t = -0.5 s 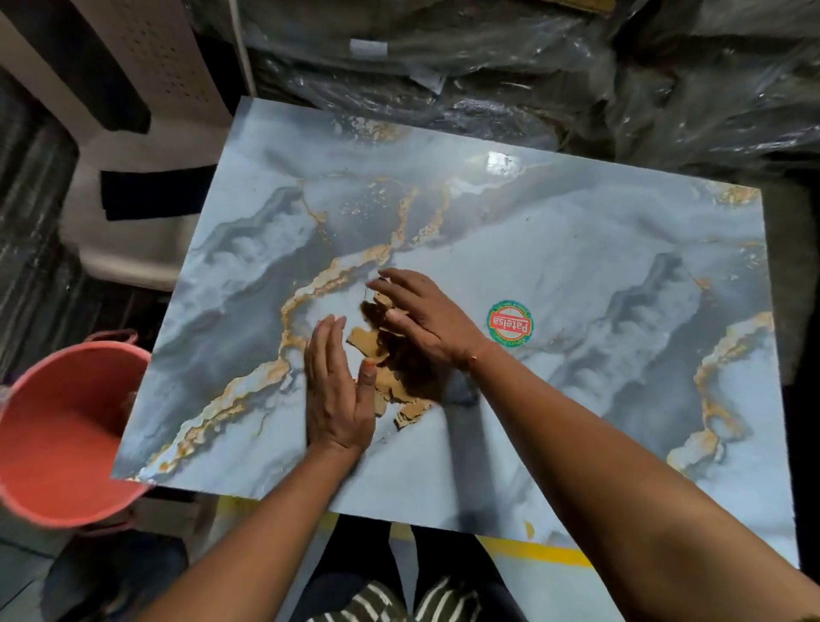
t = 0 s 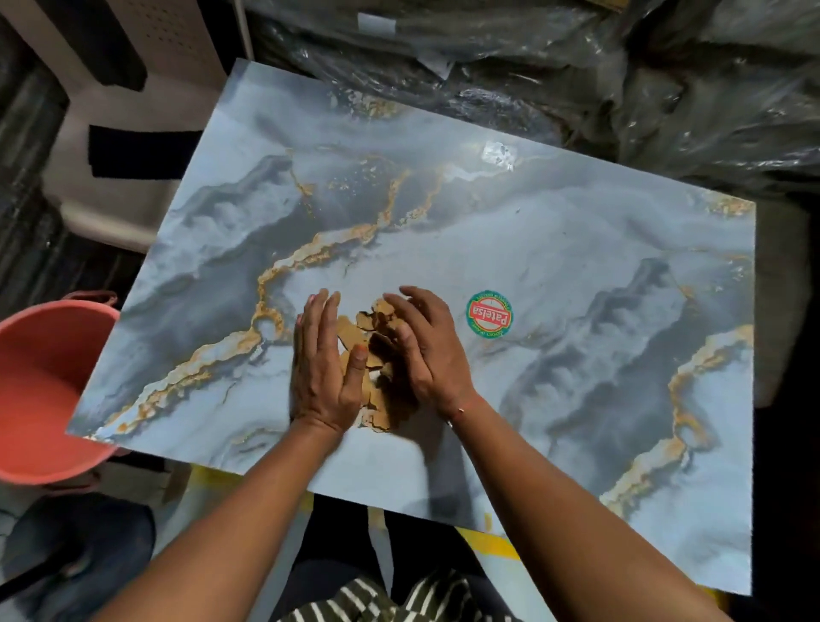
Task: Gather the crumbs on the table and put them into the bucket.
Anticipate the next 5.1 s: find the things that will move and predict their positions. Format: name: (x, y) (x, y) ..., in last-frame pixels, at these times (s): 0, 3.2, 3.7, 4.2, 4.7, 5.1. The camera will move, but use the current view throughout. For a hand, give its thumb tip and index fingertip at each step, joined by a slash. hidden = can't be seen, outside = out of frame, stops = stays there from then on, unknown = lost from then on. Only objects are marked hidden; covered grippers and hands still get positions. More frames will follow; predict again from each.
pile of tan crumbs: (375, 362) (106, 412) stops
small tan crumb clump: hidden hidden hidden (388, 457) (398, 464) (407, 467)
left hand: (358, 337)/(334, 295) outside outside/(13, 284) (220, 363)/(236, 339) (387, 456)/(388, 421) (387, 453)/(390, 420)
right hand: (402, 322)/(392, 298) outside (141, 291)/(129, 279) (524, 386)/(518, 370) (410, 481)/(411, 447) (454, 492)/(462, 460)

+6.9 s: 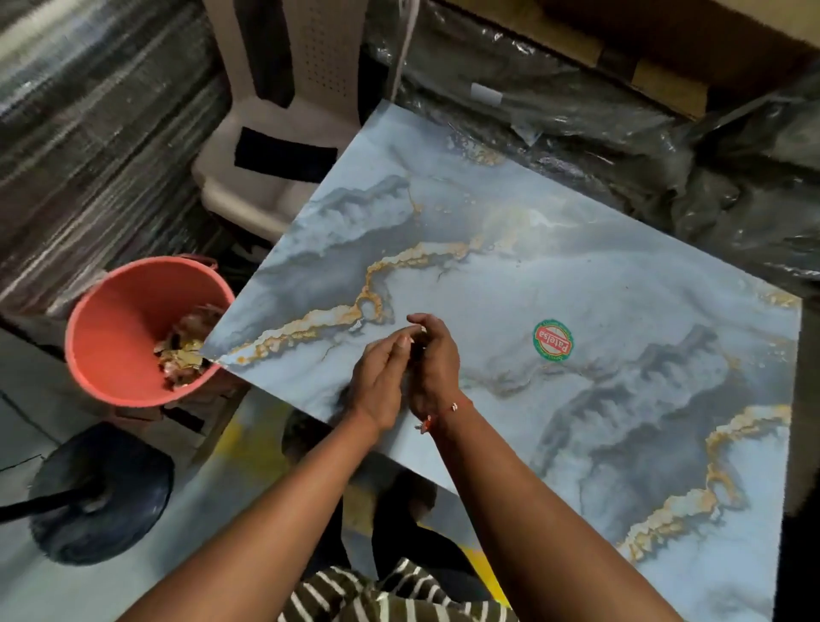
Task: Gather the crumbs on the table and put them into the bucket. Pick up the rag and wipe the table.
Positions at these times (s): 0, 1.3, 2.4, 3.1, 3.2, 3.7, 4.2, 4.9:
black folded rag: (286, 155) (286, 155) (286, 155) (293, 158) (291, 159) (270, 166) (259, 171) (474, 373)
left hand: (408, 334)/(422, 325) (143, 239)/(117, 201) (247, 150)/(231, 113) (268, 178)/(281, 137) (263, 179)/(281, 141) (247, 160)/(263, 164) (223, 153)/(244, 160) (459, 355)/(462, 357)
right hand: (420, 325)/(406, 326) (156, 234)/(173, 205) (292, 164)/(310, 134) (299, 161)/(304, 150) (298, 161)/(302, 152) (273, 166)/(286, 170) (288, 188)/(279, 175) (510, 419)/(497, 401)

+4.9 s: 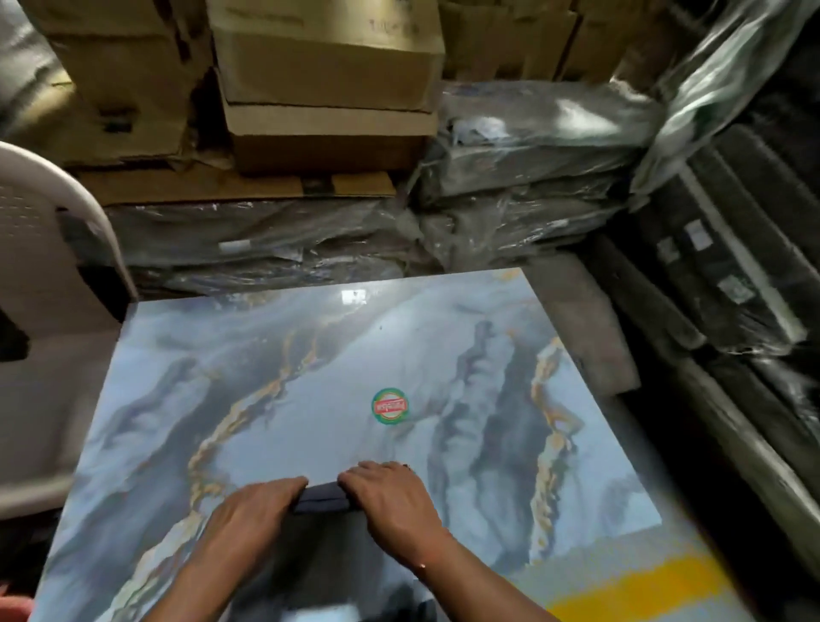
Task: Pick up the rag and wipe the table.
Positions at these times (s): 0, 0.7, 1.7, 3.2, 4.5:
black folded rag: (323, 496) (450, 409) (518, 389) (526, 357) (491, 541)
left hand: (292, 496)/(308, 488) (416, 407)/(437, 394) (525, 409)/(496, 381) (531, 374)/(512, 344) (509, 595)/(469, 531)
right hand: (376, 510)/(357, 504) (504, 429)/(465, 394) (534, 407)/(529, 375) (543, 378)/(535, 349) (512, 582)/(501, 528)

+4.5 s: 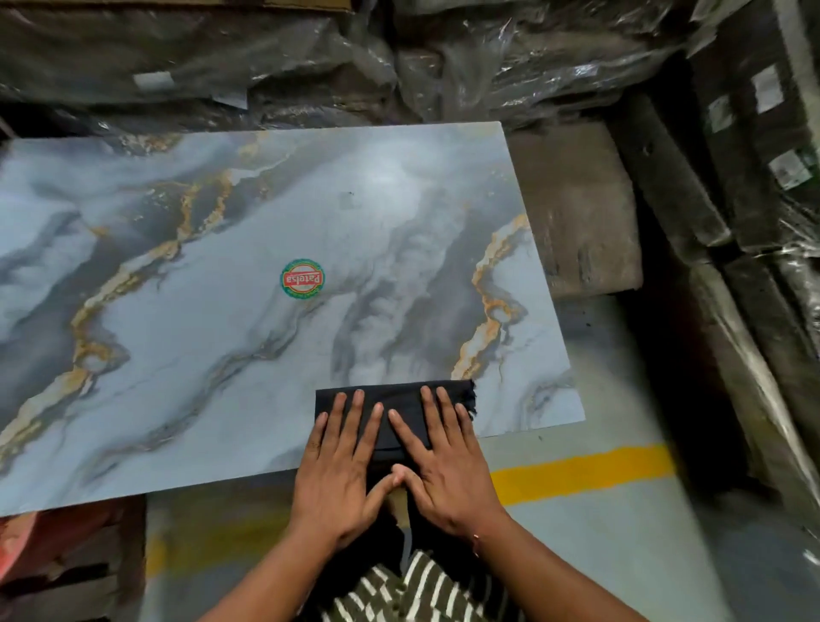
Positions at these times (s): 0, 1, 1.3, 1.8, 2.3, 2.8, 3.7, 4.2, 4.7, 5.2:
black folded rag: (392, 421) (370, 180) (359, 141) (299, 147) (286, 227) (289, 405) (267, 205) (225, 141) (203, 226) (158, 422)
left hand: (397, 470)/(371, 410) (359, 197)/(354, 165) (350, 155)/(341, 126) (288, 161)/(279, 130) (273, 249)/(265, 213) (275, 447)/(265, 389) (255, 229)/(252, 195) (210, 151)/(204, 124) (189, 252)/(180, 218) (140, 469)/(132, 415)
right hand: (402, 460)/(401, 410) (380, 197)/(372, 167) (366, 155)/(359, 129) (307, 162)/(301, 134) (298, 252)/(296, 221) (301, 437)/(299, 388) (276, 227)/(275, 196) (236, 153)/(233, 126) (214, 251)/(215, 219) (168, 459)/(165, 406)

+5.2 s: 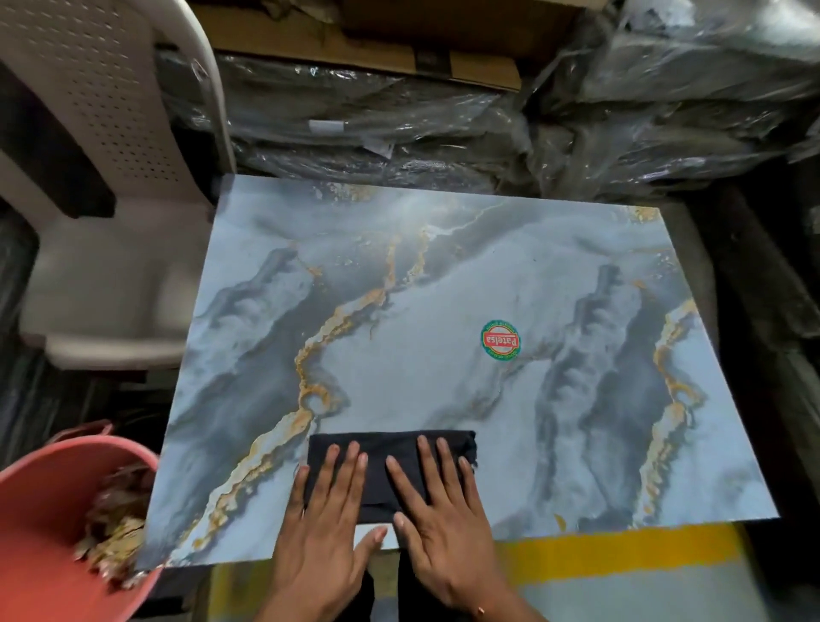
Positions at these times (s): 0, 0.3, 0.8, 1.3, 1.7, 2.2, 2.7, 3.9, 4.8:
black folded rag: (388, 475) (378, 498) (359, 410) (340, 238) (321, 192) (310, 250) (298, 407) (226, 506) (273, 246)
left hand: (380, 524)/(355, 463) (374, 534)/(344, 477) (358, 437)/(338, 390) (330, 253)/(315, 217) (311, 204)/(300, 172) (296, 267)/(284, 230) (277, 432)/(267, 378) (203, 534)/(194, 470) (261, 261)/(249, 223)
right hand: (400, 515)/(400, 459) (385, 537)/(387, 472) (363, 434)/(360, 384) (339, 250)/(338, 218) (318, 201)/(319, 174) (305, 264)/(308, 231) (294, 429)/(300, 381) (222, 530)/(228, 471) (272, 260)/(272, 226)

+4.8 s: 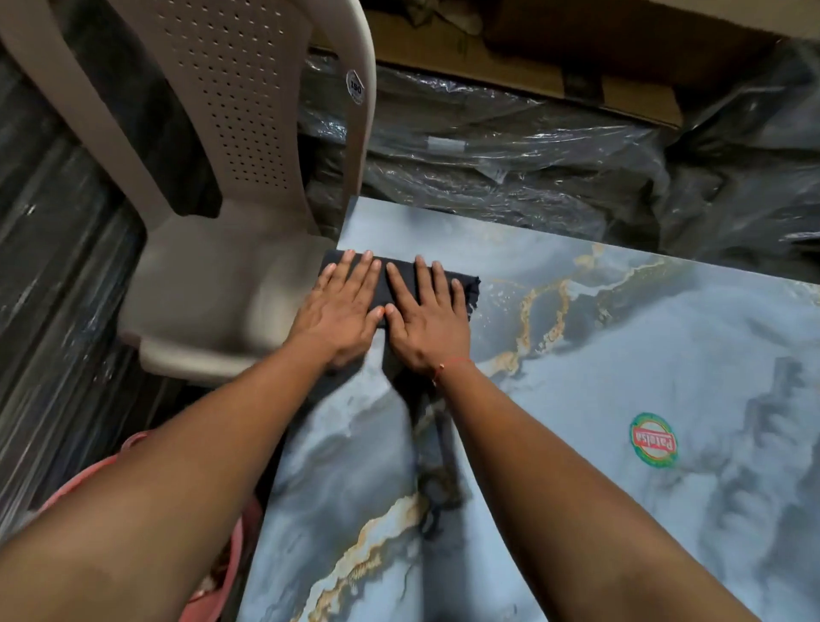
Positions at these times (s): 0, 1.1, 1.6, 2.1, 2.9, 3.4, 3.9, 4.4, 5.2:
black folded rag: (395, 289) (435, 398) outside (527, 534) (574, 260) (578, 276) (601, 418) (619, 600) outside
left hand: (381, 305)/(373, 259) (420, 419)/(412, 360) outside/(438, 597) (509, 562)/(495, 491) (567, 269)/(555, 231) (570, 288)/(558, 247) (592, 437)/(575, 381) outside/(582, 546) outside/(600, 577)
right hand: (392, 305)/(397, 264) (431, 420)/(439, 369) outside/(483, 610) (524, 565)/(536, 500) (576, 268)/(575, 234) (579, 287)/(578, 251) (599, 439)/(598, 390) outside/(619, 559) outside/(639, 589)

